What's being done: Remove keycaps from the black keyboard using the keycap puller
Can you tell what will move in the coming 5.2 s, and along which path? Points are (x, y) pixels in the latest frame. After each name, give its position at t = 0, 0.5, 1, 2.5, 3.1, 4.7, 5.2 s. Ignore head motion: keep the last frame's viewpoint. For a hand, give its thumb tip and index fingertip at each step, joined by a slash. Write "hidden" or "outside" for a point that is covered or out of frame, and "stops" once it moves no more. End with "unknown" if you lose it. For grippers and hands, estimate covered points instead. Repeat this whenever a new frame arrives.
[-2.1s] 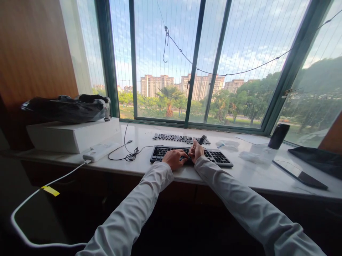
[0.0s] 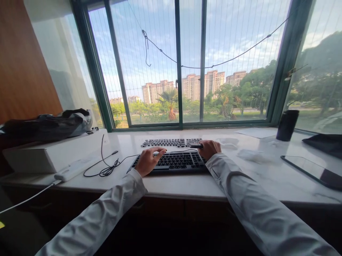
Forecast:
black keycap puller: (197, 146) (201, 142) (198, 143) (205, 141) (207, 134) hidden (179, 144)
left hand: (165, 151)/(166, 151) (174, 142)/(173, 143) (176, 146)/(176, 146) (161, 160)/(161, 159) (165, 168)/(165, 164) (164, 170)/(164, 166) (163, 168)/(164, 167)
right hand: (199, 145)/(200, 148) (204, 144)/(204, 146) (202, 144)/(202, 146) (205, 142)/(204, 144) (199, 127)/(198, 140) unknown

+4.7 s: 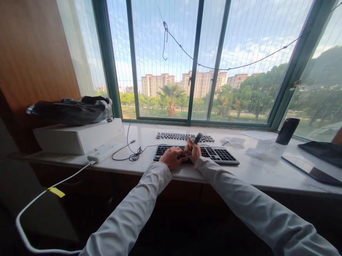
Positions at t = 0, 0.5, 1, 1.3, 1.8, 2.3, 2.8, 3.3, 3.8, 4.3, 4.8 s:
black keycap puller: hidden (201, 139) (197, 140) (195, 140) (193, 143) (190, 145) (190, 150) (188, 156) stops
left hand: (187, 159)/(186, 157) (185, 158)/(186, 157) (184, 159)/(185, 157) (185, 159)/(185, 157) (186, 159)/(186, 157) (184, 159)/(186, 156) (185, 159)/(186, 154) (184, 158)/(186, 154) (176, 159)/(178, 156) (175, 157)/(177, 157) (174, 156)/(175, 157)

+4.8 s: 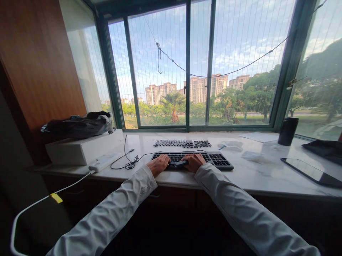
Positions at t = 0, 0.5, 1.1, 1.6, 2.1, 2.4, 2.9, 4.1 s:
black keycap puller: (182, 164) (180, 164) (180, 164) (181, 164) (181, 165) (180, 165) (186, 155) (184, 157)
long black spacebar keycap: (173, 166) (172, 166) (172, 165) (171, 166) (171, 166) (171, 165) (177, 153) (180, 154)
left hand: (168, 163)/(169, 163) (168, 163)/(168, 163) (168, 164)/(170, 163) (167, 162)/(170, 162) (167, 164)/(169, 162) (166, 162)/(171, 161) (167, 164)/(169, 163) (178, 155)/(180, 155)
right hand: (182, 164)/(181, 162) (185, 165)/(181, 162) (185, 165)/(181, 161) (184, 164)/(182, 162) (183, 165)/(180, 162) (180, 162)/(182, 163) (190, 156)/(188, 154) (185, 154)/(185, 154)

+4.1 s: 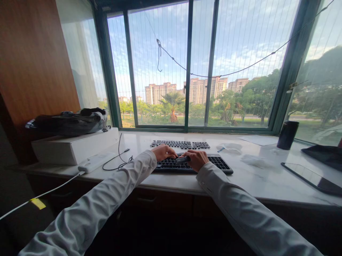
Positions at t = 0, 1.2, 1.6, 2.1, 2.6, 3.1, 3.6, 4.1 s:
black keycap puller: (182, 159) (194, 150) stops
left hand: (175, 158)/(178, 157) (172, 147)/(175, 147) unknown
right hand: (183, 157)/(183, 157) (198, 150)/(198, 154) stops

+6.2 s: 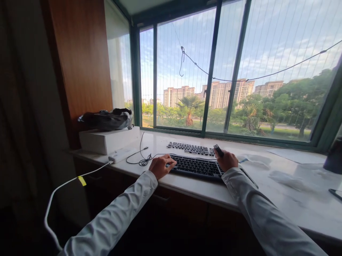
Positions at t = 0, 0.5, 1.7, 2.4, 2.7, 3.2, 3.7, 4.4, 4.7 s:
black keycap puller: (219, 151) (193, 146) (187, 148) (184, 148) (183, 148) (186, 151) (207, 141) (221, 159) (220, 157)
left hand: (176, 163)/(176, 163) (175, 167)/(176, 166) (173, 167)/(175, 165) (173, 168)/(175, 166) (174, 169)/(175, 166) (175, 169)/(174, 165) (173, 164)/(174, 161) (172, 161)/(174, 159) (179, 148)/(179, 147)
right hand: (215, 150)/(216, 154) (183, 143)/(185, 152) (180, 147)/(180, 154) (176, 146)/(178, 154) (175, 146)/(178, 156) (179, 147)/(180, 158) (195, 140)/(202, 150) (223, 159)/(222, 157) (224, 159)/(223, 160)

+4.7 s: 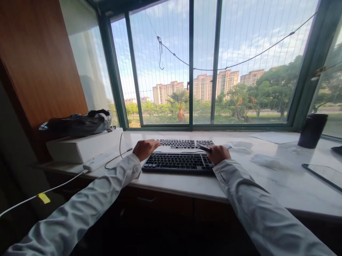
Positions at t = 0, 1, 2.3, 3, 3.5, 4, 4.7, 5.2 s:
black keycap puller: (205, 149) (204, 149) (208, 149) (212, 143) (171, 138) (165, 144) (167, 145) (162, 143)
left hand: (160, 146)/(161, 145) (170, 146)/(169, 146) (148, 159)/(152, 155) (152, 166)/(156, 161) stops
right hand: (208, 150)/(208, 151) (207, 150)/(207, 152) (209, 150)/(209, 152) (207, 143)/(210, 148) (162, 136)/(165, 146) (158, 140)/(162, 151) (159, 141)/(162, 152) (154, 142)/(159, 152)

